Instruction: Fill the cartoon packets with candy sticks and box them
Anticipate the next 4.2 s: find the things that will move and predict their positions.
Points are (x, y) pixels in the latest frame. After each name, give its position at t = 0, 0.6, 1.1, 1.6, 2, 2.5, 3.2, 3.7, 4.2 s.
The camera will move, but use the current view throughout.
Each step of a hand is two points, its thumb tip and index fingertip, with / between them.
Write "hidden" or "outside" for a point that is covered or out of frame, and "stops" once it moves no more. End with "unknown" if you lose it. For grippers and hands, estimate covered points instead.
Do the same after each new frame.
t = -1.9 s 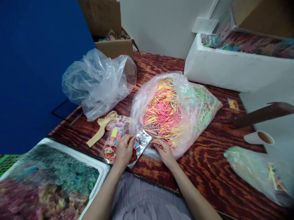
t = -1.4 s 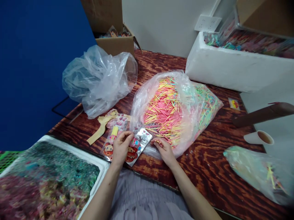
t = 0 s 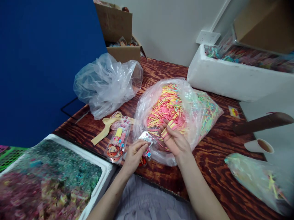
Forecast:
cartoon girl packet: (144, 153) (147, 153) (146, 153) (144, 153) (130, 149) (122, 139) (121, 137) (123, 141) (123, 141)
bunch of yellow candy sticks: (167, 128) (165, 136) (162, 138) (147, 150) hidden hidden hidden hidden hidden
bunch of pink and yellow candy sticks: hidden hidden hidden hidden hidden hidden (161, 117) (162, 129) (162, 144)
left hand: (148, 145)/(151, 146) (150, 146)/(154, 146) (149, 146)/(153, 146) (145, 145)/(148, 144) (130, 139)/(131, 139) (120, 129)/(120, 129) (121, 129)/(115, 122) (169, 154)/(171, 138) (144, 140)/(139, 131)
right hand: (167, 126)/(168, 123) (166, 132)/(164, 132) (161, 135)/(159, 136) (152, 144)/(148, 145) (152, 128)/(150, 128) (149, 123)/(148, 122) (160, 117)/(158, 120) (158, 143)/(155, 141) (159, 144)/(157, 146)

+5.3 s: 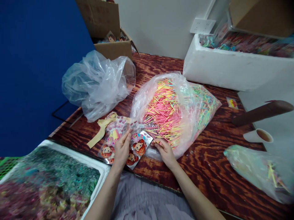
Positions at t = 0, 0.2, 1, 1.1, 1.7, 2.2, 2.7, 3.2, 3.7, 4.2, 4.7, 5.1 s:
cartoon girl packet: (136, 139) (137, 143) (140, 142) (140, 142) (136, 156) (140, 156) (141, 158) (137, 158) (117, 142) stops
cartoon girl packet: hidden hidden hidden hidden hidden hidden hidden hidden (137, 150) (137, 150) (141, 145) (146, 153)
bunch of pink and yellow candy sticks: (158, 142) (158, 142) (167, 140) (165, 139) (163, 142) (164, 136) (154, 136) (140, 153) (116, 135) (116, 133) stops
left hand: (131, 135)/(132, 130) (134, 134)/(137, 132) (138, 139)/(136, 136) (137, 138)/(136, 138) (136, 140)/(134, 143) (142, 145)/(145, 148) (143, 146)/(147, 148) (140, 146)/(142, 143) (108, 130)/(111, 129) (125, 133)/(127, 129) (144, 137)/(143, 137) (151, 151)/(148, 155)
right hand: (155, 143)/(153, 145) (155, 143)/(153, 145) (165, 140)/(161, 139) (164, 141)/(160, 140) (160, 143)/(155, 143) (162, 133)/(161, 133) (152, 131)/(149, 133) (142, 145)/(137, 146) (152, 140)/(150, 138) (152, 139)/(153, 132) (142, 158)/(139, 155) (155, 138)/(154, 136)

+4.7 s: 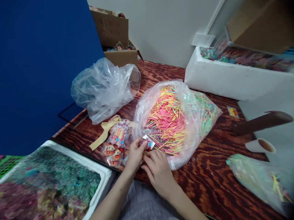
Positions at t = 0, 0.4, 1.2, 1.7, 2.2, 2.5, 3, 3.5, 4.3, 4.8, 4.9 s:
cartoon girl packet: (144, 150) (149, 158) (145, 159) (144, 159) (143, 157) (148, 147) (157, 151) (158, 155) (143, 155) (142, 158) (142, 158)
bunch of pink candy sticks: hidden hidden hidden hidden (160, 119) (156, 134) hidden hidden (164, 148) stops
left hand: (148, 141)/(146, 141) (154, 155)/(151, 160) (146, 145)/(146, 152) (144, 145)/(145, 152) (143, 141)/(145, 146) (145, 134)/(148, 137) (155, 141)/(159, 142) (159, 148)/(164, 149) (143, 143)/(144, 142) (143, 145)/(143, 149) (143, 145)/(144, 149)
right hand: (146, 163)/(143, 160) (159, 143)/(158, 141) (154, 125)/(154, 127) (153, 116)/(152, 116) (159, 123)/(159, 125) (153, 139)/(154, 140) (161, 140)/(157, 140) (158, 146)/(154, 147) (163, 149)/(160, 151) stops

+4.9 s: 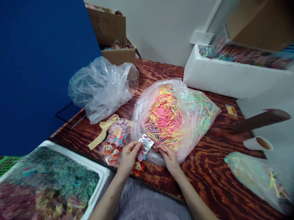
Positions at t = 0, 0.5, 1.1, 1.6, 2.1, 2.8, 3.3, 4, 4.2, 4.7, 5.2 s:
cartoon girl packet: (140, 157) (141, 158) (140, 158) (141, 160) (142, 160) (142, 161) (146, 163) (143, 158) (140, 161) (130, 160) (119, 145)
bunch of pink candy sticks: (162, 148) (161, 147) (162, 148) (162, 148) (162, 148) (166, 142) (161, 141) (145, 154) (142, 158) (130, 158) hidden
left hand: (141, 144)/(142, 148) (142, 145)/(144, 147) (143, 147)/(144, 149) (144, 148)/(145, 149) (145, 149)/(146, 151) (145, 150)/(146, 152) (147, 152)/(150, 154) (141, 151)/(142, 147) (141, 151)/(141, 148) (129, 146)/(131, 145) (116, 131)/(118, 130)
right hand: (160, 149)/(157, 150) (160, 149)/(157, 149) (160, 148)/(157, 149) (160, 149)/(157, 150) (160, 149)/(156, 149) (164, 143)/(162, 144) (162, 133)/(159, 135) (150, 150)/(147, 141) (146, 152)/(142, 149) (149, 124)/(146, 125) (144, 123)/(142, 122)

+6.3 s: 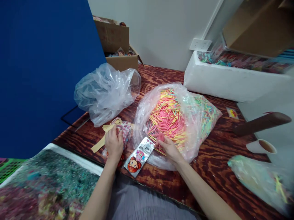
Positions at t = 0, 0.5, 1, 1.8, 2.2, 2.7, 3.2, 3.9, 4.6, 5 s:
cartoon girl packet: (140, 156) (140, 156) (143, 153) (144, 154) (142, 155) (143, 155) (144, 160) (142, 162) (126, 161) (118, 153)
bunch of pink candy sticks: (160, 138) (161, 144) (161, 151) (162, 152) (164, 149) (155, 133) (155, 137) (144, 153) (125, 155) (120, 150)
left hand: (121, 131)/(118, 125) (165, 159)/(166, 142) (144, 147)/(139, 141) (142, 144)/(143, 148) (139, 145)/(141, 141) (142, 149)/(145, 145) (142, 147)/(145, 148) (141, 151)/(143, 149) (123, 153)/(122, 151) (119, 145)/(116, 142)
right hand: (157, 140)/(156, 140) (159, 152)/(155, 150) (161, 152)/(157, 155) (160, 152)/(156, 155) (162, 149)/(160, 149) (157, 126)/(154, 128) (157, 132)/(154, 133) (149, 150)/(147, 141) (161, 148)/(159, 142) (161, 144)/(156, 134)

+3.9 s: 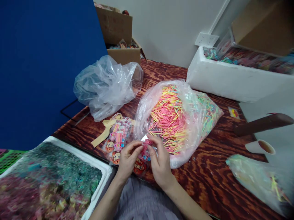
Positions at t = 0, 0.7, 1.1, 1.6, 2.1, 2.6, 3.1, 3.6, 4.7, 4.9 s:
cartoon girl packet: (142, 158) (127, 156) (119, 148) (119, 145) (118, 144) (116, 137) stops
bunch of pink candy sticks: (145, 149) (125, 150) (120, 145) (119, 142) (118, 138) (117, 134) (116, 130) stops
bunch of pink and yellow candy sticks: hidden hidden hidden hidden hidden (162, 122) (156, 138) (161, 134) (164, 127) (160, 144)
left hand: (142, 147)/(143, 145) (124, 148)/(122, 146) (120, 140)/(117, 137) (117, 135)/(115, 134) (117, 127)/(115, 122) (128, 135)/(123, 123) (151, 139)/(148, 124) (153, 144)/(155, 132) (146, 145)/(149, 139) (148, 146)/(149, 139)
right hand: (150, 147)/(148, 137) (162, 144)/(159, 138) (161, 140)/(157, 130) (156, 134)/(155, 130) (156, 133)/(156, 132) (163, 125)/(161, 126) (154, 145)/(154, 146) (157, 139)/(158, 140) (162, 127)/(160, 128) (157, 145)/(157, 145)

